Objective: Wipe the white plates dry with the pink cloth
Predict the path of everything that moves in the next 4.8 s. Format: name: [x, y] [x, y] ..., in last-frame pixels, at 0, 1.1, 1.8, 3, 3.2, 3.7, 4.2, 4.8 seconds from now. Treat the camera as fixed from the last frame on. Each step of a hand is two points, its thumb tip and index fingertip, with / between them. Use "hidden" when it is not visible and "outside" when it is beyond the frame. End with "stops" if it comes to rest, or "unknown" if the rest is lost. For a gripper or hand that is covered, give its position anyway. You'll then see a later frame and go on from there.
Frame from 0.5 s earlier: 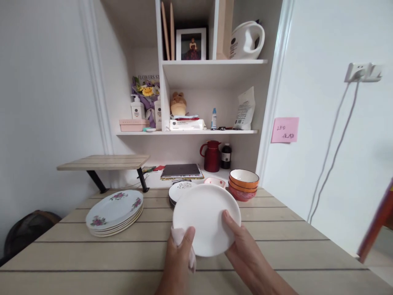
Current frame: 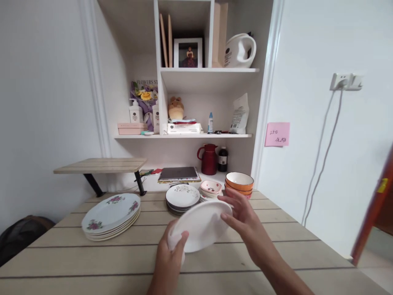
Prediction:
white plate: [200, 225] [202, 216] [203, 236] [195, 220] [198, 225] [207, 240] [196, 239] [204, 220]
pink cloth: [174, 242] [184, 250] [178, 245] [172, 242] [174, 236] [182, 246] [168, 232] [179, 247]
left hand: [187, 231]/[183, 224] [195, 231]/[189, 219] [181, 242]/[188, 228] [182, 225]/[179, 222] [185, 231]/[183, 223] [185, 243]/[190, 230] [185, 229]/[173, 220] [191, 229]/[188, 224]
right hand: [224, 212]/[226, 190] [216, 215]/[207, 207] [220, 225]/[209, 213] [210, 220]/[209, 206] [219, 218]/[226, 190] [219, 232]/[212, 236] [206, 232]/[206, 233] [218, 215]/[210, 211]

